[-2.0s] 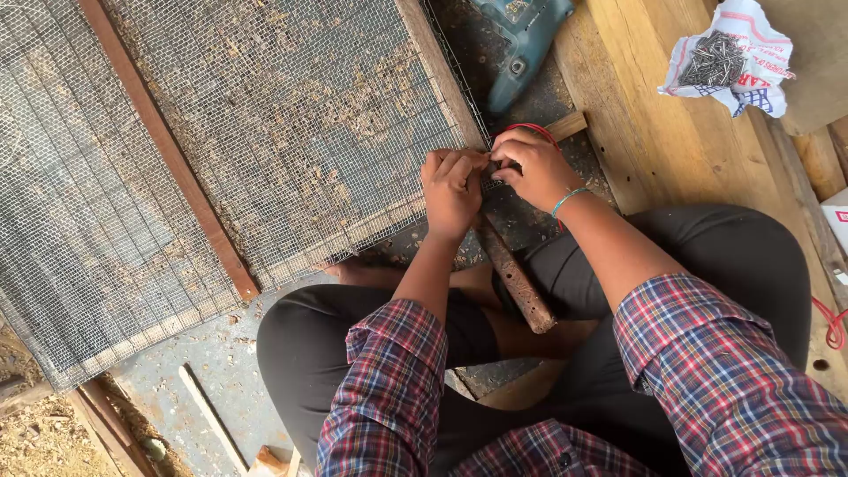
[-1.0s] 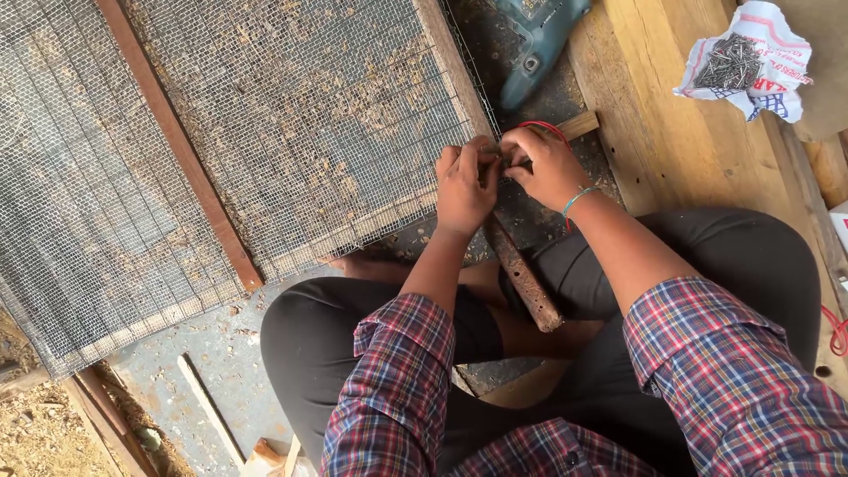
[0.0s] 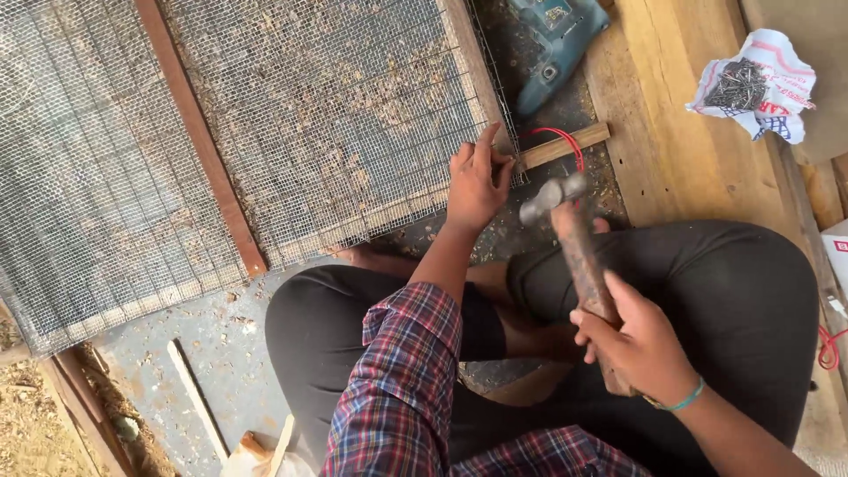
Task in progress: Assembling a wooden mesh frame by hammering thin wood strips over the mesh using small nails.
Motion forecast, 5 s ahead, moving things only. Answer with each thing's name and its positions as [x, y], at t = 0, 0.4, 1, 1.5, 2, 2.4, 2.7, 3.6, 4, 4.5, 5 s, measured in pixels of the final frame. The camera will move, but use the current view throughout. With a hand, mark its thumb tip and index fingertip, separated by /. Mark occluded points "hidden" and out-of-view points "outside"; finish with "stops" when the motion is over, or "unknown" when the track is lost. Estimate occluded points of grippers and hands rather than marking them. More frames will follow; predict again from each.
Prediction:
ball-peen hammer with wooden handle: [583, 272] [565, 205] [553, 202] [551, 206] [633, 144] [612, 136] [616, 126] [606, 130] [602, 133] [597, 142] [564, 169]
left hand: [507, 165]/[496, 122] [510, 163]/[491, 117] [510, 164]/[487, 116] [513, 166]/[488, 119] [485, 145]/[478, 104] [495, 106]/[446, 63] [486, 104]/[448, 58] [488, 92]/[463, 54] stops
right hand: [570, 316]/[572, 287] [561, 255]/[589, 207] [555, 253]/[580, 209] [552, 255]/[581, 212] [607, 178]/[619, 152] [605, 176]/[611, 139] [610, 165]/[616, 132] [600, 167]/[609, 134] [598, 167]/[607, 134] [596, 175]/[602, 136] [585, 196]/[573, 161]

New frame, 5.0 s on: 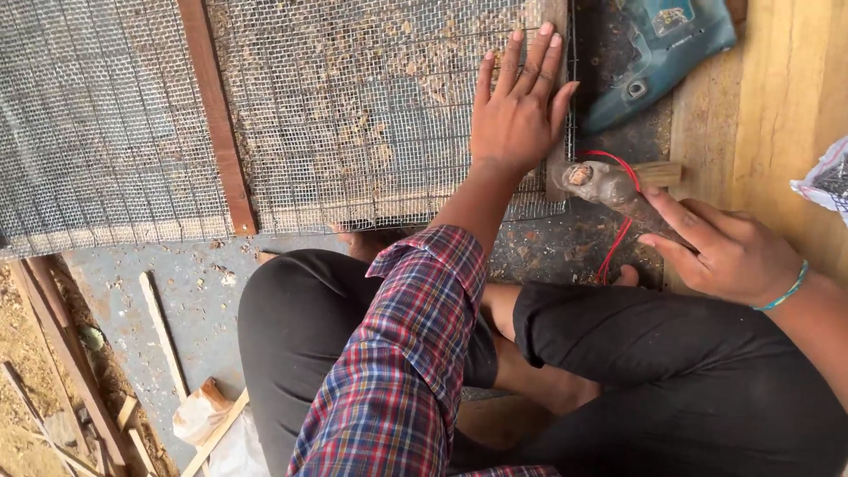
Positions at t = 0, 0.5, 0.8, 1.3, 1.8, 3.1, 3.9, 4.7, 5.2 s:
ball-peen hammer with wooden handle: [641, 212] [629, 215] [631, 205] [638, 194] [669, 214] [637, 206] [585, 274] [589, 271] [592, 268]
left hand: [569, 86]/[552, 37] [567, 86]/[551, 34] [564, 86]/[550, 35] [562, 86]/[548, 35] [560, 82]/[547, 32] [557, 85]/[543, 35] [601, 101]/[576, 31] unknown
right hand: [651, 243]/[652, 200] [644, 242]/[644, 202] [653, 240]/[640, 192] [662, 231]/[653, 184] [669, 242]/[686, 218] [650, 236]/[646, 206] [605, 298]/[591, 267] [663, 267]/[637, 272] [605, 270]/[607, 274]

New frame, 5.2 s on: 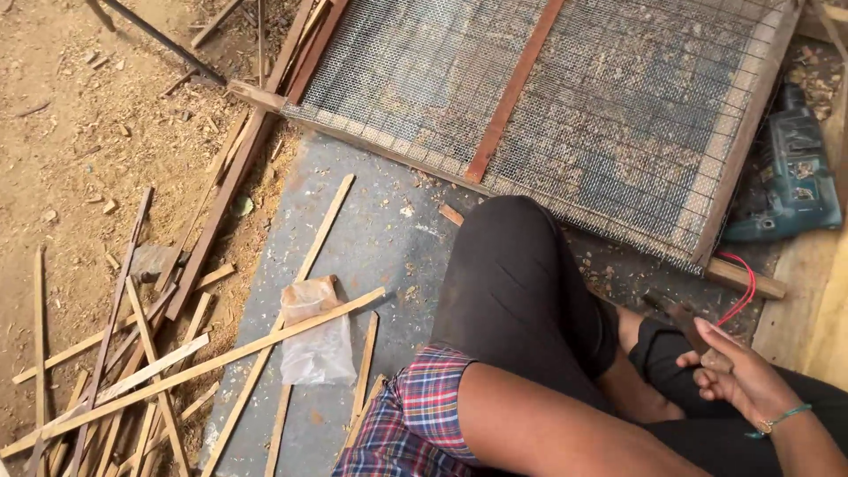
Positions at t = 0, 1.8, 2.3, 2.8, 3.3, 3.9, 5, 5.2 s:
ball-peen hammer with wooden handle: [689, 327] [682, 330] [674, 333] [625, 334] [630, 328] [628, 331] [624, 338] [624, 338]
thin grey-brown wood strip: [749, 126] [749, 126] [749, 126] [749, 126] [738, 174] [735, 176] [726, 170] [724, 167]
right hand: [706, 324]/[694, 341] [701, 334]/[693, 335] [707, 338]/[691, 332] [657, 340]/[637, 326] [681, 327]/[647, 322] [681, 327]/[648, 321] [824, 291]/[774, 275] [815, 291]/[769, 279]

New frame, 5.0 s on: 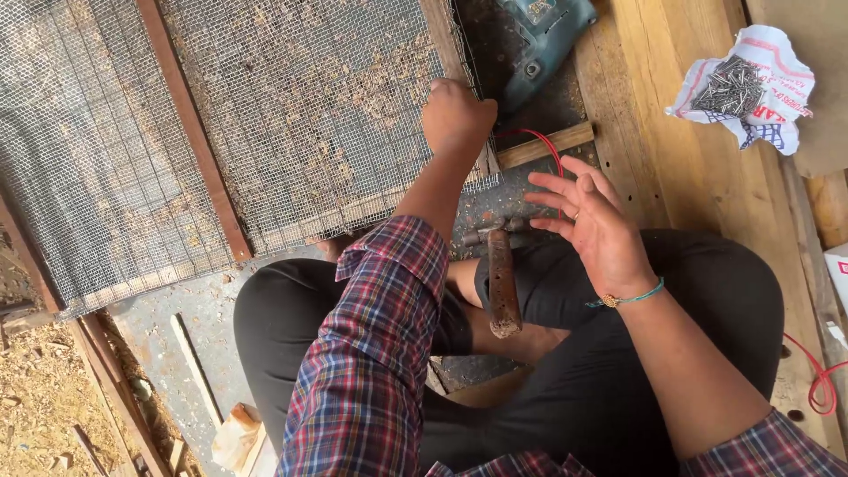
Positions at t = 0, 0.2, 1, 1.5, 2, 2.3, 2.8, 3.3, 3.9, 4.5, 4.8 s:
ball-peen hammer with wooden handle: [501, 276] [501, 276] [501, 276] [501, 276] [501, 276] [501, 276] [501, 276] [501, 276] [501, 276] [540, 264] [591, 244]
thin grey-brown wood strip: [448, 56] [442, 55] [440, 108] [413, 174] [417, 189] [441, 199] [425, 197] [452, 171] [399, 69] [398, 94] [397, 88]
left hand: [483, 104]/[449, 96] [482, 104]/[451, 101] [463, 127]/[463, 148] [463, 182]/[455, 195] [456, 193]/[454, 198] [460, 199]/[463, 200] [443, 192]/[458, 195] [453, 176]/[463, 182] [438, 132]/[431, 144] [442, 142]/[421, 148] [436, 139]/[413, 143]
right hand: [588, 176]/[558, 157] [584, 178]/[558, 162] [540, 223]/[520, 206] [510, 279]/[493, 272] [503, 290]/[492, 289] [501, 299]/[492, 299] [505, 295]/[493, 295] [492, 278]/[479, 277] [538, 166]/[535, 168] [511, 245]/[531, 257] [575, 252]/[555, 237]

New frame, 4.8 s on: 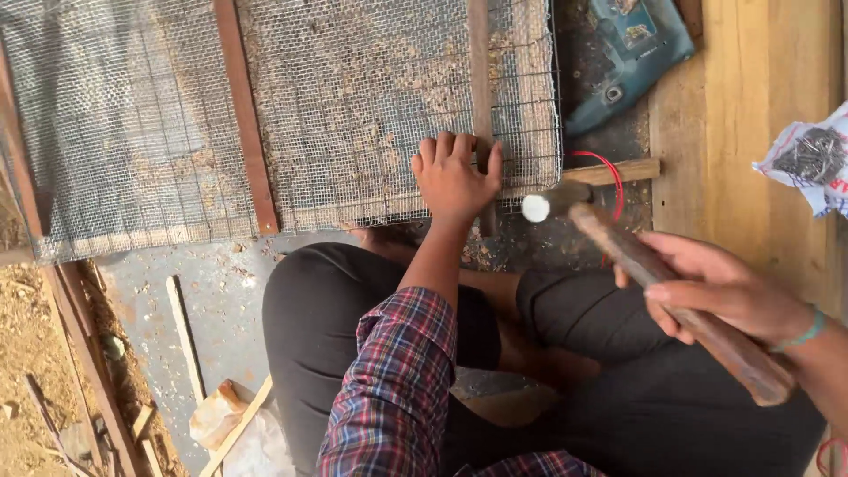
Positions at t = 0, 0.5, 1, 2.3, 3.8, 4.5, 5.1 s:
ball-peen hammer with wooden handle: [652, 276] [658, 173] [623, 193] [600, 185] [573, 290] [568, 276] [568, 276]
thin grey-brown wood strip: [481, 82] [492, 67] [488, 58] [495, 81] [488, 5] [445, 94] outside
white printed plastic bag of nails: [808, 156] [808, 156] [808, 156] [808, 156] [808, 156] outside [815, 154]
left hand: [494, 142]/[468, 143] [490, 132]/[450, 111] [487, 128]/[445, 107] [488, 136]/[447, 116] [474, 123]/[453, 97] [351, 75]/[358, 50] [514, 139]/[501, 127]
right hand: [641, 283]/[612, 263] [653, 204]/[661, 179] [625, 221]/[642, 194] [603, 216]/[623, 192] [550, 273]/[560, 283] [656, 202]/[691, 109] [528, 99]/[539, 81]

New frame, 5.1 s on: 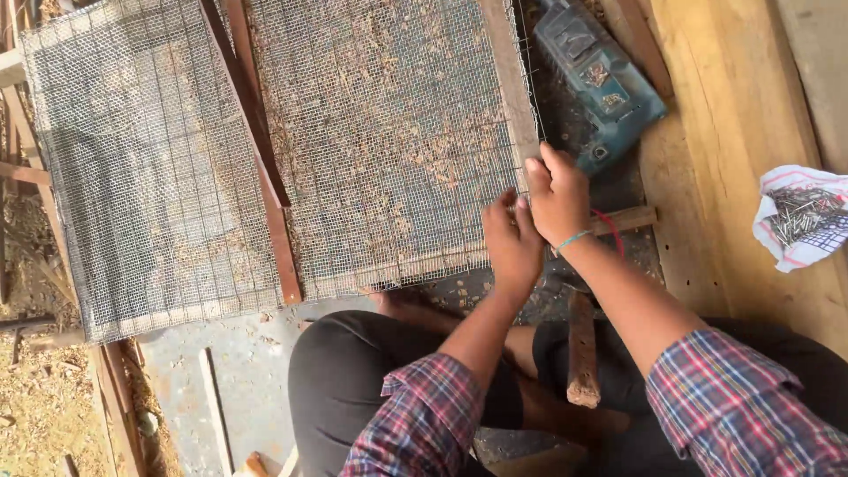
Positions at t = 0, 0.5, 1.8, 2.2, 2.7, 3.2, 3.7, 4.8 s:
thin grey-brown wood strip: [514, 93] [513, 98] [532, 134] [528, 124] [561, 155] stops
white printed plastic bag of nails: [803, 216] [803, 216] [803, 216] [803, 216] [809, 188] [793, 196] [783, 177] [802, 203]
left hand: [519, 201]/[506, 188] [548, 250]/[523, 211] [541, 256]/[535, 223] [540, 256]/[534, 223] [546, 239]/[532, 208] [795, 462]/[770, 458] [766, 443]/[739, 442] [522, 201]/[524, 192]
right hand: [530, 163]/[538, 145] [534, 168]/[541, 150] [555, 229]/[554, 202] [552, 228]/[553, 202] [820, 185]/[825, 183] [814, 196]/[815, 197] [821, 184]/[823, 178] [563, 238]/[567, 204]

